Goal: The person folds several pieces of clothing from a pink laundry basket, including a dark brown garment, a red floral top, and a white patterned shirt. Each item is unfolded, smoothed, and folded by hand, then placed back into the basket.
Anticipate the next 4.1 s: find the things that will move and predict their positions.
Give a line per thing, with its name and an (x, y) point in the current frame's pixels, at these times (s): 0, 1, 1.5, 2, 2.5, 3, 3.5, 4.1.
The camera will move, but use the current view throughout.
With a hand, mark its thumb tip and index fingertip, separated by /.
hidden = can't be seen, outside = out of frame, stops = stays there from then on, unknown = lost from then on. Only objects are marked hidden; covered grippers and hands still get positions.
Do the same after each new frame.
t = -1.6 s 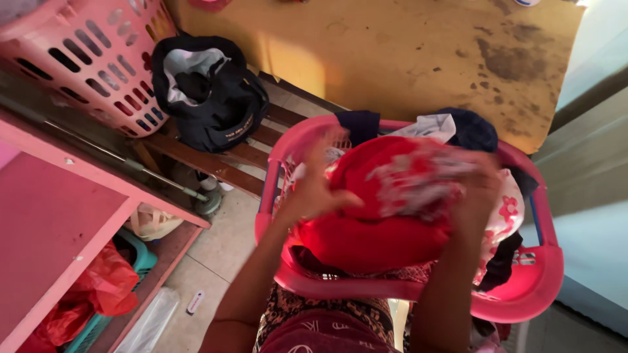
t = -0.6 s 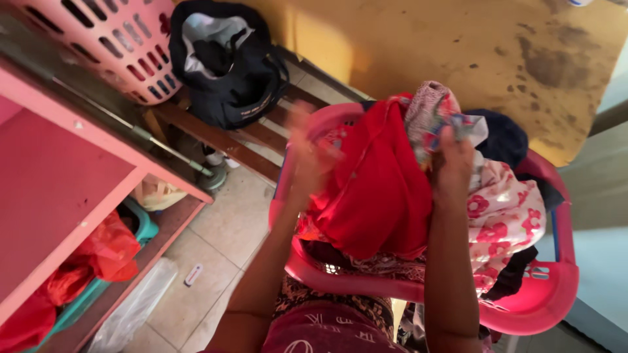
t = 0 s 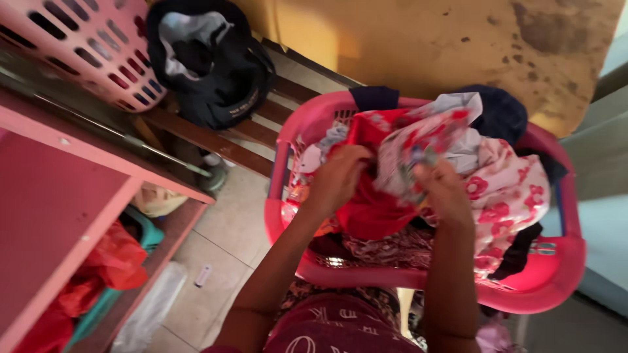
red floral garment: (392, 172) (385, 187) (505, 152) (549, 193) (559, 320) outside (441, 350) (441, 350)
pale blue-white patterned shirt: (316, 157) (316, 157) (316, 157) (316, 157) (316, 157) (316, 157) (316, 157) (339, 148)
left hand: (356, 171)/(351, 152) (341, 160)/(349, 128) (331, 117)/(309, 94) (377, 134)/(378, 142) (515, 327)/(553, 306) (464, 317)/(493, 290) (370, 190)/(383, 163) (304, 112)/(276, 86)
right hand: (432, 170)/(433, 176) (365, 185)/(373, 157) outside outside outside outside (473, 248)/(473, 234) (403, 110)/(418, 92)

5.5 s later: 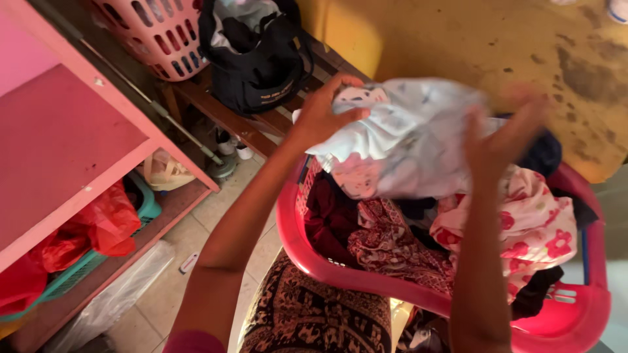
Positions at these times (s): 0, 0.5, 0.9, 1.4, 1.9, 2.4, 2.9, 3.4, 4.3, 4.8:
pale blue-white patterned shirt: (397, 137) (397, 155) (370, 156) (374, 148) (363, 163) (378, 160) (366, 170) (384, 176) (376, 200) (383, 141)
left hand: (368, 114)/(361, 81) (379, 149)/(384, 109) (368, 107)/(378, 98) (373, 138)/(355, 69) (363, 114)/(379, 111) (368, 120)/(349, 83) (398, 98)/(400, 108) (380, 163)/(380, 138) (392, 173)/(393, 144) (336, 78)/(335, 62)
right hand: (465, 114)/(496, 101) (470, 130)/(468, 146) (417, 154)/(459, 122) (427, 147)/(424, 134) (425, 142)/(431, 132) (470, 139)/(452, 136) (404, 156)/(415, 147) (467, 143)/(460, 134) (427, 149)/(425, 153) (466, 92)/(472, 88)

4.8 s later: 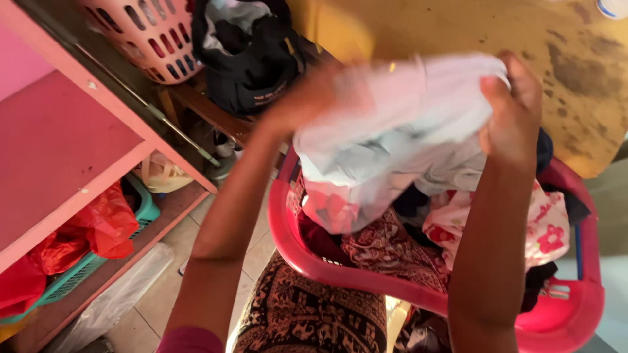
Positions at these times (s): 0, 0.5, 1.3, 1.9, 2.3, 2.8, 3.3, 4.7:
pale blue-white patterned shirt: (383, 132) (360, 167) (426, 135) (392, 157) (397, 150) (376, 157) (431, 146) (376, 164)
left hand: (331, 69)/(329, 53) (358, 113)/(366, 111) (385, 124)/(389, 93) (391, 144)/(393, 126) (376, 147)/(379, 120) (386, 153)/(386, 114) (364, 127)/(369, 112) (358, 134)/(366, 119)
right hand: (464, 80)/(470, 75) (385, 148)/(389, 142) (511, 80)/(523, 68) (433, 155)/(421, 134) (441, 149)/(436, 140) (414, 145)/(423, 137) (485, 119)/(509, 107) (429, 134)/(425, 126)

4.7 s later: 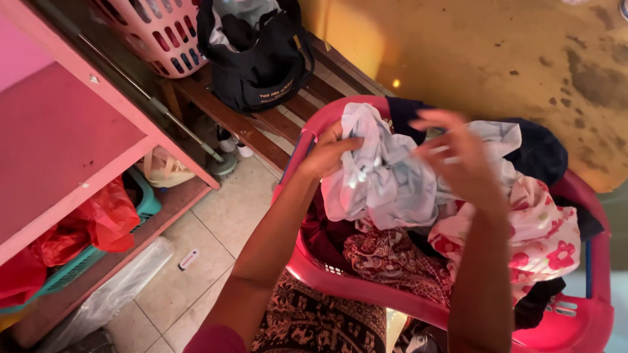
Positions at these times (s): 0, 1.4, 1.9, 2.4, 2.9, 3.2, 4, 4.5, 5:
pale blue-white patterned shirt: (378, 172) (380, 157) (404, 170) (426, 159) (432, 173) (375, 199) (427, 203) (403, 205) (417, 219)
left hand: (360, 142)/(368, 126) (351, 119)/(355, 103) (364, 150)/(380, 122) (362, 138)/(350, 111) (371, 142)/(384, 127) (346, 127)/(362, 122) (386, 149)/(387, 160) (410, 149)/(407, 151) (445, 186)/(439, 189)
right hand: (432, 144)/(428, 136) (494, 110)/(494, 113) (480, 143)/(492, 130) (517, 115)/(494, 111) (514, 137)/(529, 128) (390, 178)/(395, 167) (494, 175)/(510, 169) (527, 312)/(577, 307) outside

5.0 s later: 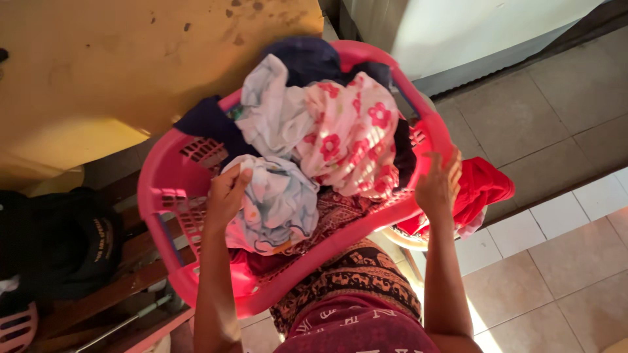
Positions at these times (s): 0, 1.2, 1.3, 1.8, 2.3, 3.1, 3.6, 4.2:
pale blue-white patterned shirt: (273, 204) (399, 189) (422, 189) (368, 195) (403, 162) (382, 178) (374, 141) (392, 166)
left hand: (249, 170)/(255, 171) (364, 156)/(371, 130) (369, 154)/(377, 126) (395, 158)/(408, 136) (385, 144)/(385, 127) (385, 151)/(389, 125) (358, 141)/(355, 105) (347, 160)/(353, 137)
right hand: (423, 175)/(426, 152) (532, 183)/(539, 184) (579, 196)/(577, 196) (413, 191)/(410, 178) (453, 160)/(468, 144) (407, 168)/(412, 149) (411, 167)/(423, 118) (445, 152)/(438, 140)

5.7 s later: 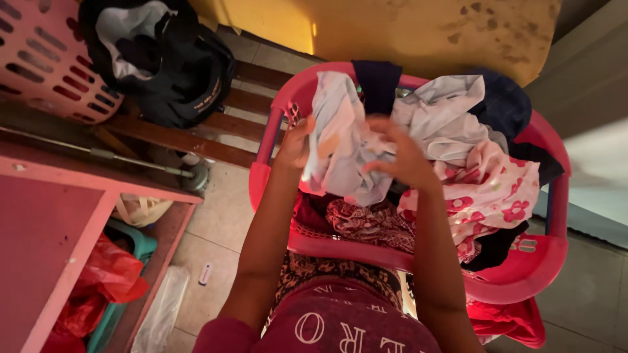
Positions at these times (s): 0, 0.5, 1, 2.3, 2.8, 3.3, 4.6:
pale blue-white patterned shirt: (343, 142) (383, 145) (375, 151) (387, 149) (372, 162) (387, 157) (391, 134)
left hand: (312, 121)/(334, 106) (340, 134)/(339, 119) (314, 111)/(308, 104) (323, 111)/(329, 99) (370, 123)/(377, 117) (383, 154)/(371, 111) (382, 127)/(381, 131)
right hand: (365, 165)/(368, 131) (444, 114)/(446, 109) (456, 130)/(452, 133) (483, 118)/(477, 132) (366, 149)/(371, 137) (408, 146)/(410, 143) (413, 124)/(437, 96)

